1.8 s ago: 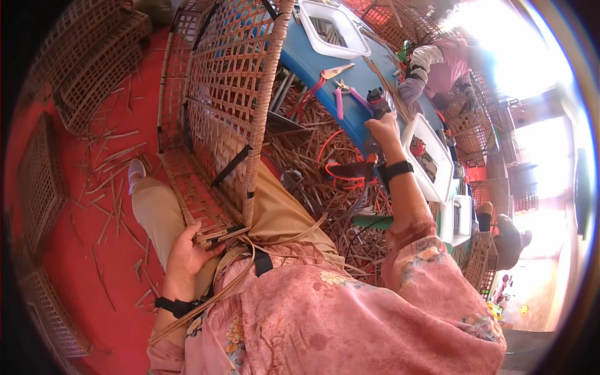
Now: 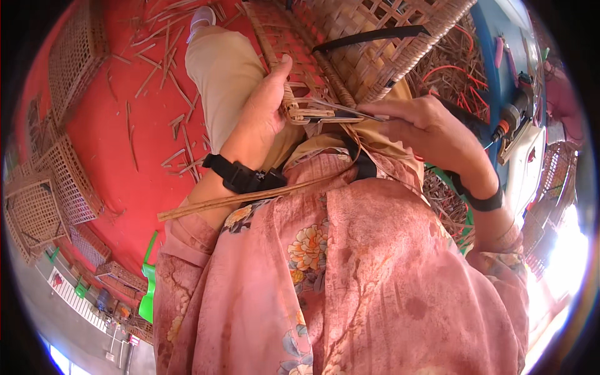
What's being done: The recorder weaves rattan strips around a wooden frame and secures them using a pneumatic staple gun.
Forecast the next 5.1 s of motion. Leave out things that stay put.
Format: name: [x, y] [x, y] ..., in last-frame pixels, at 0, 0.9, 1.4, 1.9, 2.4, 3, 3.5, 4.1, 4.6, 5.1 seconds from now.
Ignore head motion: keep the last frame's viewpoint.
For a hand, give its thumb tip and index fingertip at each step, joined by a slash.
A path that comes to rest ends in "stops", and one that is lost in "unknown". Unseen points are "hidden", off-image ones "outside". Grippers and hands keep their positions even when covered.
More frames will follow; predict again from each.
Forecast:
woven rattan basket frame: [352, 47] [354, 46] [352, 46] [336, 37] [350, 46] [353, 43] [348, 45] [353, 47] [344, 46] outside
red-handled scissors: [356, 112] [340, 107] [333, 123] [340, 94] [328, 124] [342, 114] [341, 121] [326, 122] [344, 127] [505, 106]
left hand: [286, 57]/[303, 70] [285, 58]/[303, 66] [283, 56]/[304, 61] [284, 58]/[305, 64] [282, 56]/[304, 61] [284, 56]/[305, 60] [285, 56]/[303, 60] [284, 58]/[304, 59] [300, 86]/[306, 90] [287, 94]/[296, 88]
right hand: [387, 125]/[373, 109] [372, 120]/[359, 108] [370, 144]/[366, 137] [360, 92]/[373, 100] [364, 157]/[355, 140] [368, 120]/[367, 118] [371, 138]/[359, 131] [360, 151]/[348, 130] [379, 147]/[365, 127] [514, 97]/[515, 80]

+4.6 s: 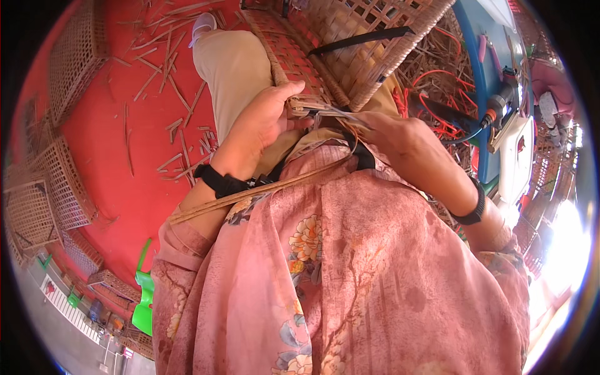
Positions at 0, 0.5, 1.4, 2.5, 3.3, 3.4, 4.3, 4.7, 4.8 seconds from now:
woven rattan basket frame: [342, 47] outside [337, 38] [322, 6] outside outside outside outside outside
red-handled scissors: [345, 116] [485, 95] [487, 28] stops
long rattan strips: [267, 187] [267, 187] [267, 187] [267, 187] [267, 187] [267, 187] [464, 126] [429, 76] [378, 63]
left hand: [302, 84]/[307, 88] [289, 91]/[297, 86] [288, 109]/[303, 81] [303, 104]/[286, 50] [327, 59]/[322, 20] [326, 60]/[321, 23] [382, 81]/[398, 66] [359, 67]/[366, 55] [347, 61]/[346, 49]
right hand: [378, 135]/[364, 116] [500, 87]/[500, 73] [459, 35]/[480, 18] outside outside outside [484, 64]/[467, 45] [479, 96]/[465, 85] [464, 121]/[450, 116]

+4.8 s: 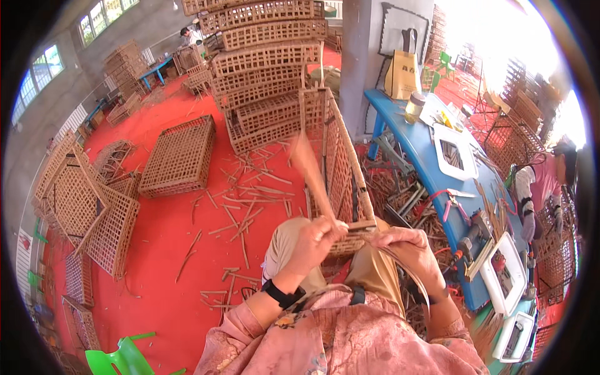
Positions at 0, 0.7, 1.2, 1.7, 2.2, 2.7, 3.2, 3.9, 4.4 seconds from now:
woven rattan basket frame: [336, 169] [326, 173] [328, 181] [326, 184] [323, 185] [329, 196] [332, 195] [343, 193] [342, 192]
long rattan strips: [375, 244] [372, 259] [359, 262] [362, 270] [363, 248] [344, 204] [342, 194] [377, 246] [397, 260]
left hand: [344, 231]/[345, 227] [332, 209]/[340, 209] [327, 200]/[335, 211] [323, 203]/[332, 212] [322, 204]/[331, 215] [328, 211]/[331, 217] [342, 230]/[342, 220] [347, 227]/[347, 223] [347, 225]/[349, 221]
right hand: [391, 243]/[382, 242] [335, 202]/[331, 199] [353, 195]/[340, 200] [351, 197]/[339, 205] [337, 176]/[327, 185] [328, 168]/[325, 175] [329, 175]/[330, 179] [351, 255]/[352, 238] [354, 251]/[352, 249]

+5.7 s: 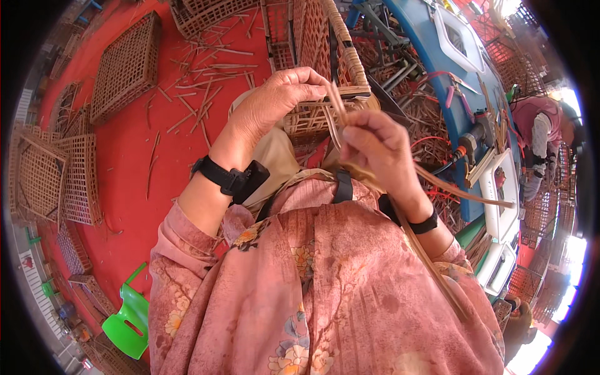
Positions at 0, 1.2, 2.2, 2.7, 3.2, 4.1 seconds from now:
woven rattan basket frame: [314, 52] [322, 56] [317, 53] [312, 50] [308, 39] [313, 46]
long rattan strips: [352, 136] [362, 119] [332, 115] [383, 83] [336, 30] [376, 118]
left hand: [326, 88]/[330, 90] [327, 88]/[330, 93] [330, 86]/[333, 91] [328, 87]/[331, 91] [327, 109]/[327, 92] [333, 96]/[332, 89]
right hand: [347, 135]/[341, 129] [338, 133]/[329, 134] [348, 110]/[352, 84] [509, 61]/[477, 27] outside [328, 146]/[327, 126]

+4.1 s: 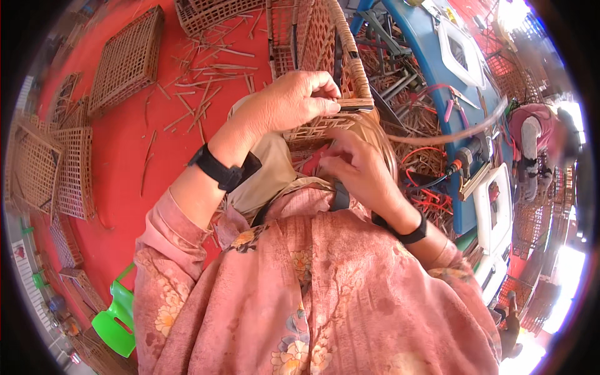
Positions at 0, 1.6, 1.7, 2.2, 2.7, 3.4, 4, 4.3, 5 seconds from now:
long rattan strips: [375, 131] [356, 174] [367, 171] [366, 123] [366, 122] [365, 120] [371, 118] [384, 116] [399, 97]
left hand: [334, 107]/[333, 99] [337, 99]/[336, 101] [336, 100]/[336, 102] [337, 99]/[336, 101] [339, 99]/[336, 103] [338, 100]/[335, 104] [338, 98]/[335, 103] [343, 98]/[338, 104] [343, 95]/[339, 102]
right hand: [326, 157]/[326, 136] [360, 174]/[349, 156] [373, 167]/[352, 155] [337, 146]/[331, 143] [336, 140]/[327, 149] [330, 134]/[323, 138] [341, 125]/[344, 121] [339, 126]/[348, 107] [434, 94]/[446, 95]

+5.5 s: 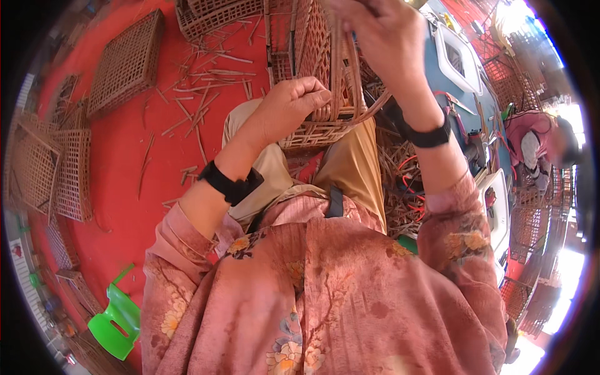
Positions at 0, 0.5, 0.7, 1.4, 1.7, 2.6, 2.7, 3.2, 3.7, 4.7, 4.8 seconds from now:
woven rattan basket frame: [314, 61] [321, 61] [322, 61] [324, 59] [318, 55] [326, 56] [323, 55] [318, 55] [312, 57] stops
long rattan strips: [337, 61] [351, 80] [349, 80] [373, 108] [372, 51] [405, 180] [405, 172] [377, 152] [374, 148] [383, 149] [383, 149]
left hand: [327, 96]/[324, 103] [340, 127]/[342, 101] [338, 123]/[329, 94] [335, 121]/[334, 103] [326, 117]/[324, 102] [344, 118]/[351, 108] [344, 116]/[351, 107] [345, 115]/[351, 110] [343, 115]/[347, 109] stops
right hand: [346, 3]/outside [322, 27]/[327, 28] [329, 25]/[335, 23] [351, 26]/[356, 24] [343, 118]/[346, 102] [341, 178]/[342, 163] [338, 176]/[338, 159] [330, 158]/[344, 131] [329, 145]/[330, 132] [331, 166]/[332, 154] [330, 166]/[332, 155]

